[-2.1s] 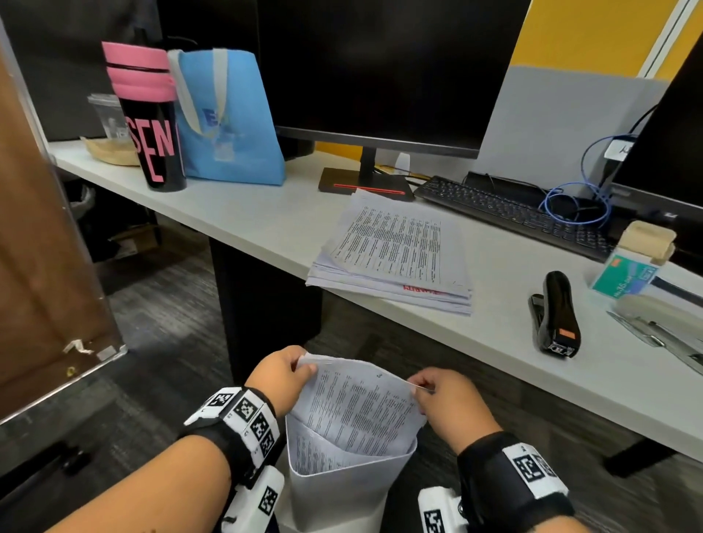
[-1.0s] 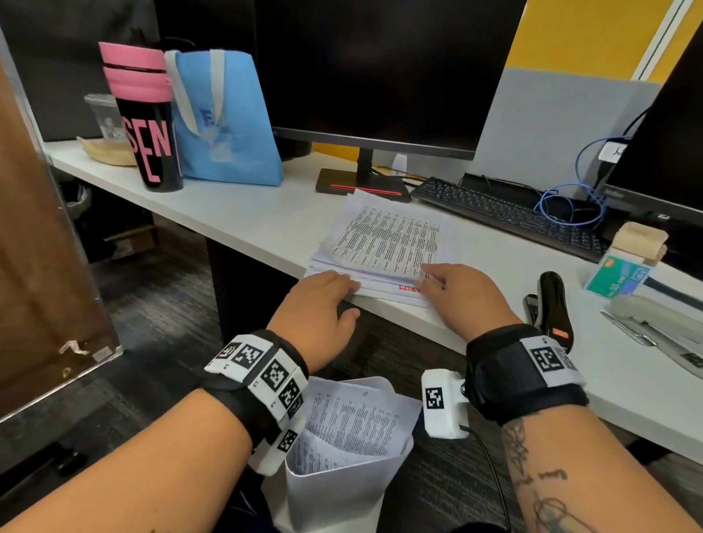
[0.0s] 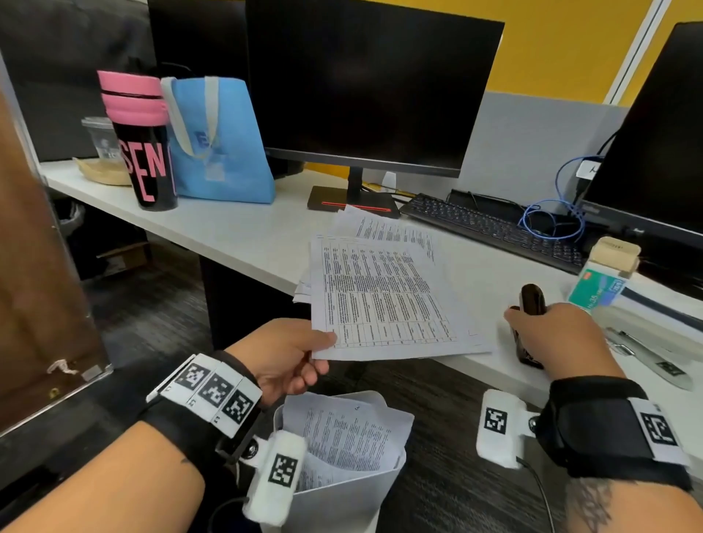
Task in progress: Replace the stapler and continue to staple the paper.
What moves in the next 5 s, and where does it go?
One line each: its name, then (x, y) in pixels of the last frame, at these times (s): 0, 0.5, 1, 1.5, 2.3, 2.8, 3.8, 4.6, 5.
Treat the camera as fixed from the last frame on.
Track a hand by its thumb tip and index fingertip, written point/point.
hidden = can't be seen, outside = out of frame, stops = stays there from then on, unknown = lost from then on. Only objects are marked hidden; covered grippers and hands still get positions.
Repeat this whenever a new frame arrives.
black stapler: (531, 321) (455, 337) (384, 371) (372, 388) (393, 379) (392, 399) (384, 385) (376, 383) (376, 385)
set of printed sheets: (384, 297) (370, 267) (381, 284) (379, 284) (376, 283) (379, 281) (378, 279) (375, 283) (374, 284)
left hand: (333, 335)/(339, 346) (347, 283)/(350, 292) (348, 308)/(340, 335) (372, 323)/(374, 345) (327, 320)/(325, 311) (349, 286)/(348, 301) (336, 303)/(332, 326) (374, 316)/(377, 341) (369, 323)/(373, 336)
right hand: (511, 311)/(535, 331) (440, 281)/(415, 336) (369, 322)/(351, 365) (353, 343)/(334, 365) (377, 333)/(355, 371) (365, 366)/(354, 394) (375, 340)/(348, 373) (360, 333)/(341, 356) (354, 336)/(342, 353)

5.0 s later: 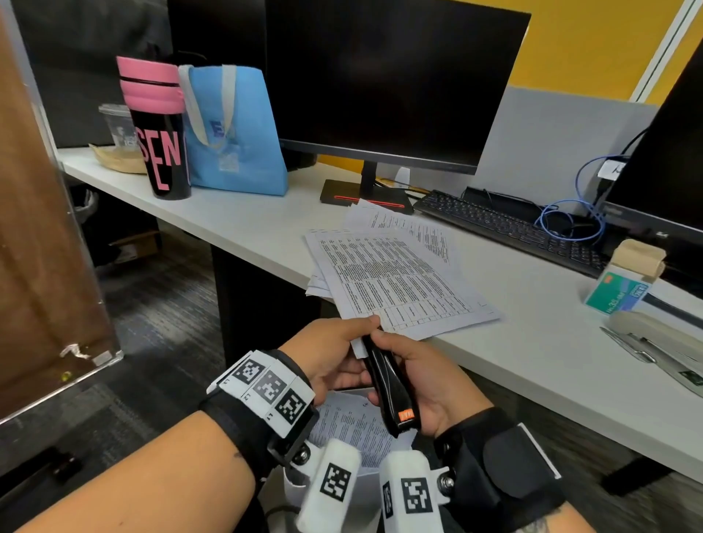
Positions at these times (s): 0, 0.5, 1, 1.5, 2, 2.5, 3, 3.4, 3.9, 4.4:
black stapler: (390, 382) (405, 396) (388, 415) (395, 405) (396, 379) (382, 375) (386, 380) (395, 390) (389, 395) (386, 396)
left hand: (383, 319)/(386, 332) (351, 343)/(377, 326) (359, 282)/(361, 290) (360, 285)/(361, 293) (342, 304)/(345, 320) (367, 309)/(372, 336) (371, 318)/(375, 329) (343, 346)/(367, 318) (352, 275)/(349, 290) (360, 274)/(357, 285)
right hand: (368, 332)/(354, 349) (392, 364)/(370, 380) (368, 389)/(353, 399) (384, 374)/(361, 389) (389, 331)/(362, 356) (365, 329)/(350, 357) (364, 331)/(349, 352) (376, 356)/(358, 375) (373, 357)/(358, 383) (375, 358)/(354, 380)

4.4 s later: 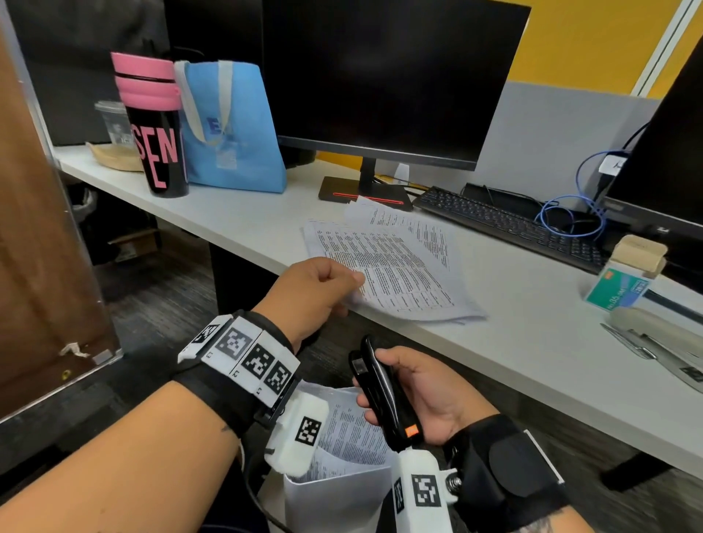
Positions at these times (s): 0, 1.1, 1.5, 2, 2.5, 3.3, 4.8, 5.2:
black stapler: (384, 393) (382, 366) (379, 370) (399, 357) (391, 402) (436, 351) hidden (543, 319)
set of printed sheets: (387, 270) (382, 274) (384, 275) (383, 271) (390, 267) (377, 265) (380, 307) (349, 366)
left hand: (358, 271)/(355, 282) (362, 299)/(368, 319) (373, 309)/(371, 317) (337, 289)/(341, 299) (357, 279)/(352, 293) (358, 261)/(355, 280) (327, 300)/(326, 270) (298, 336)/(303, 320)
right hand: (373, 355)/(352, 377) (370, 321)/(353, 344) (362, 321)/(347, 341) (390, 311)/(364, 339) (374, 364)/(356, 386) (414, 296)/(382, 334) (445, 308)/(435, 277) (401, 351)/(406, 351)

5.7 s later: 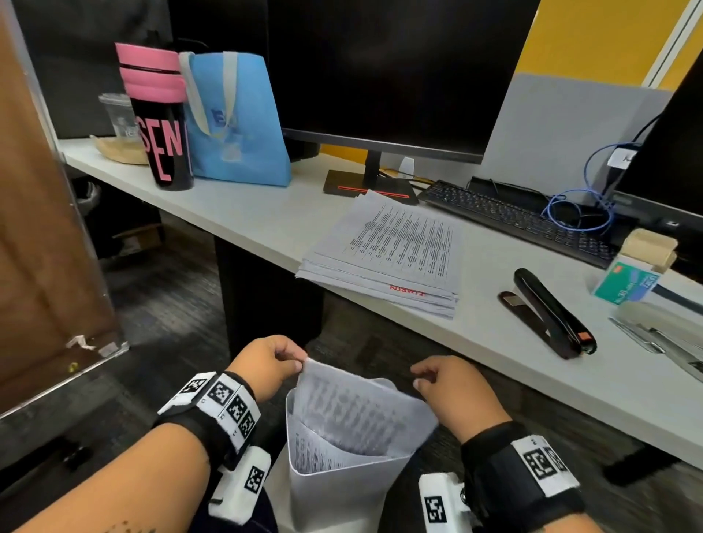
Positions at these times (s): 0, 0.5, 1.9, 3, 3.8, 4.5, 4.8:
black stapler: (550, 313) (550, 313) (550, 313) (407, 381) (393, 386) (396, 412) (394, 414)
set of printed sheets: (360, 410) (358, 426) stops
set of printed sheets: (395, 241) (395, 241) (403, 267) (415, 275) (413, 275) (416, 277) (408, 270)
left hand: (297, 367)/(303, 363) (340, 287)/(342, 286) (326, 275)/(341, 309) (363, 298)/(367, 303) (391, 315)/(389, 335) (377, 321)/(382, 319) (360, 267)/(356, 284)
right hand: (415, 377)/(406, 367) (443, 282)/(423, 266) (493, 297)/(482, 303) (392, 327)/(370, 369) (377, 334)/(359, 350) (366, 376)/(363, 394) (366, 376)/(363, 396)

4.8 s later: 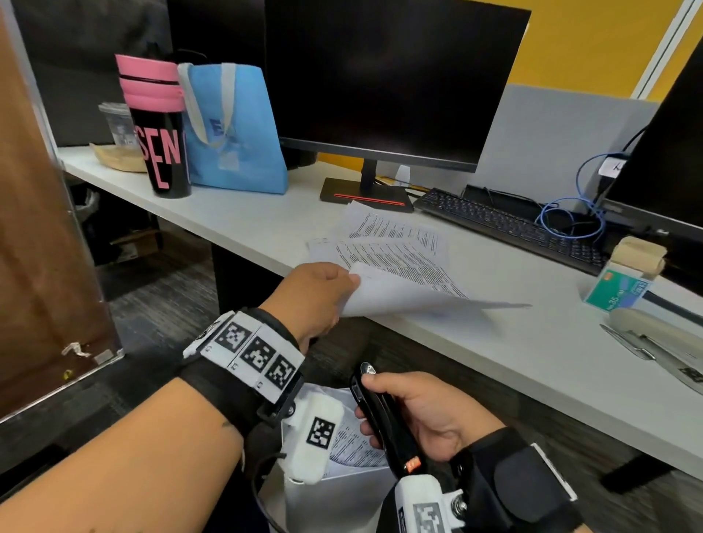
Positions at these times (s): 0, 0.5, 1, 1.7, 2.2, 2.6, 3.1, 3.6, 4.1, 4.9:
black stapler: (388, 421) (387, 418) (395, 401) (384, 395) (387, 395) (399, 410) (388, 418) (388, 415) (391, 383) (383, 383)
set of printed sheets: (401, 277) (408, 281) (407, 286) (410, 285) (416, 285) (413, 283) (404, 276) (408, 278) (405, 281) (403, 283)
left hand: (354, 274)/(350, 291) (357, 278)/(358, 291) (345, 308)/(342, 328) (380, 322)/(378, 349) (381, 326)/(381, 345) (344, 336)/(377, 301) (355, 273)/(356, 291) (361, 280)/(363, 292) (353, 311)/(346, 323) (374, 317)/(373, 329)
right hand: (360, 383)/(356, 402) (361, 381)/(352, 397) (379, 351)/(353, 386) (371, 342)/(347, 365) (369, 340)/(348, 357) (382, 363)/(363, 385) (368, 378)/(353, 401) (371, 376)/(353, 393) (388, 333)/(358, 358) (365, 329)/(349, 354)

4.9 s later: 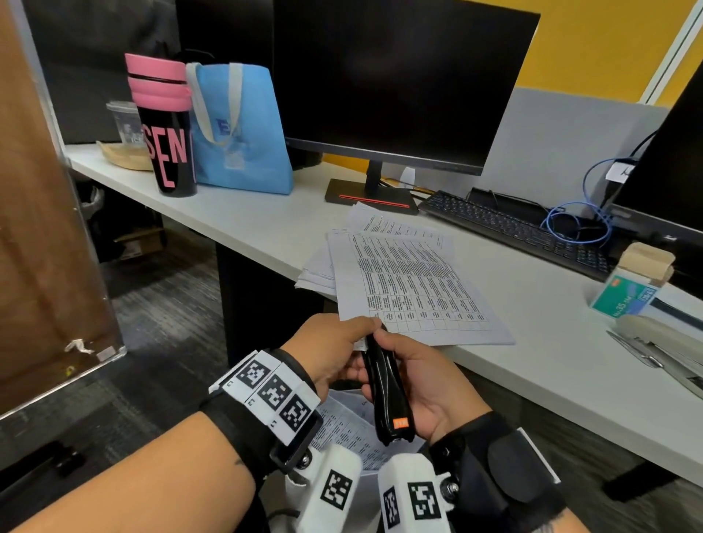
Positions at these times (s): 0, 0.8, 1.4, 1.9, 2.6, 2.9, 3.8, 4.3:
black stapler: (388, 387) (389, 415) (388, 415) (393, 392) (390, 393) (389, 401) (393, 418) (392, 415)
left hand: (379, 320)/(378, 331) (370, 291)/(364, 304) (366, 272)/(362, 290) (350, 318)/(344, 337) (355, 317)/(348, 335) (391, 331)/(387, 354) (368, 325)/(376, 323) (359, 279)/(352, 301)
right hand: (370, 331)/(354, 356) (374, 377)/(355, 393) (377, 377)/(354, 390) (391, 348)/(361, 363) (380, 348)/(358, 368) (378, 352)/(357, 372) (383, 386)/(361, 396) (382, 382)/(360, 393)

